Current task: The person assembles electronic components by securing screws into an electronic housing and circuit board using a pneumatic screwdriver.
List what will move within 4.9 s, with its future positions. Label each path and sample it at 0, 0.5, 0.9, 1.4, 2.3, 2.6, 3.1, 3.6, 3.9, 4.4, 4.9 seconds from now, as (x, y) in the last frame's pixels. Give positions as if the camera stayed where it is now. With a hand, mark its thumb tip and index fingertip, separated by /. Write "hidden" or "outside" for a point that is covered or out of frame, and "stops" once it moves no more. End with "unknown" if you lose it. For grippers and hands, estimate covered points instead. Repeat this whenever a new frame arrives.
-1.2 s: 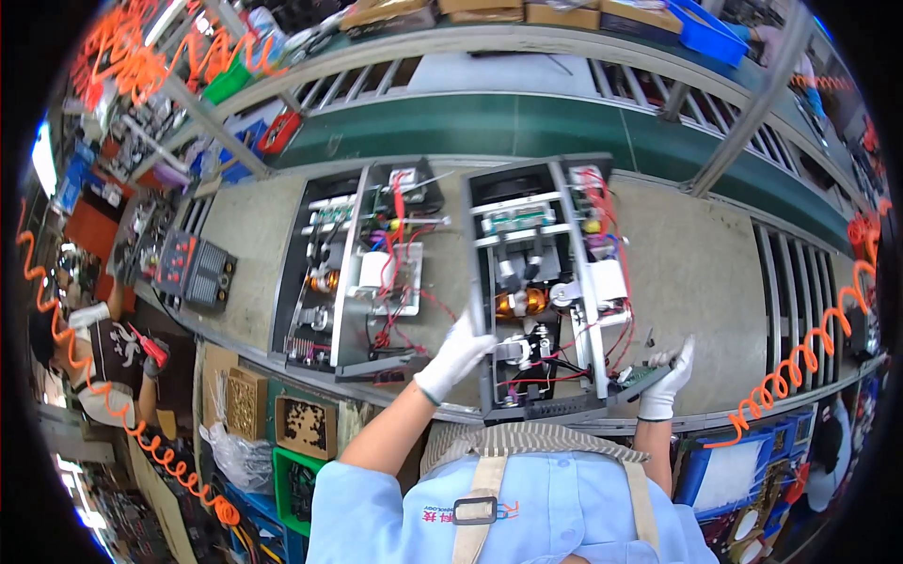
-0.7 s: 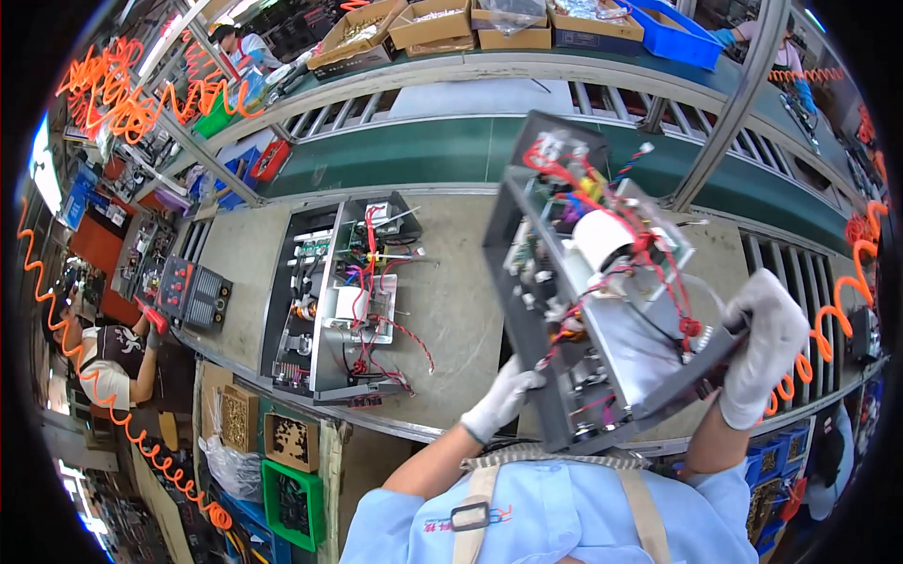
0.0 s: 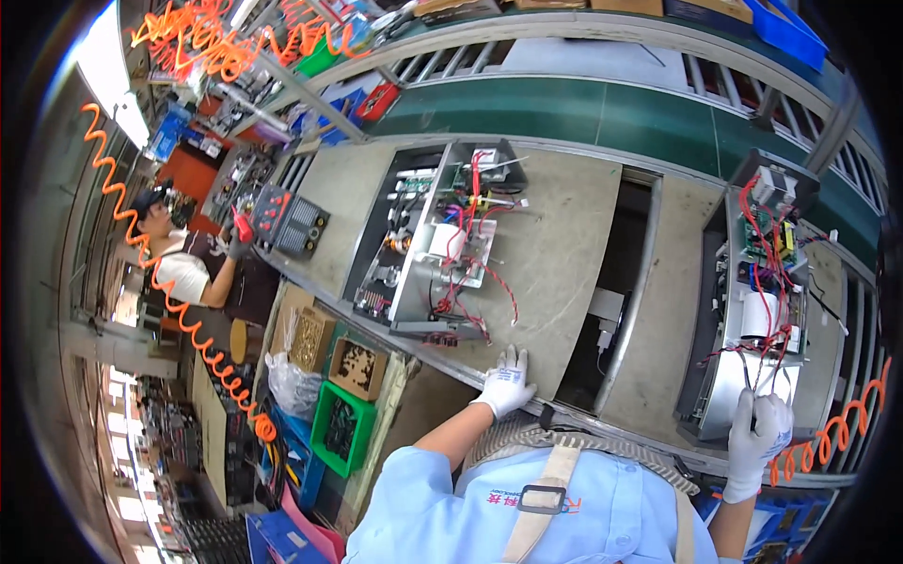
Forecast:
open electronic chassis with wiring: (755, 303) (773, 313) (773, 313) (773, 313) (773, 313) (773, 313) (773, 313) (773, 313) hidden hidden hidden
open electronic chassis with wiring: (435, 243) (426, 242) (449, 243) (462, 239) (496, 216) (489, 228) stops
left hand: (536, 382)/(522, 348) (452, 332)/(440, 302) (352, 278)/(355, 274) (366, 290)/(371, 276) (427, 303)/(425, 281) (441, 314)/(442, 282) (460, 356)/(466, 342) (534, 538)/(549, 534) (543, 548)/(550, 542) (556, 528)/(565, 525) (568, 510)/(585, 507)
right hand: (757, 393)/(756, 420) (775, 387)/(771, 404) (481, 349)/(501, 319) (476, 311)/(476, 328) (383, 274)/(406, 271) (494, 394)/(504, 393) (488, 543)/(483, 542) outside (406, 523)/(407, 516) (471, 503)/(461, 496) (495, 497)/(482, 508)

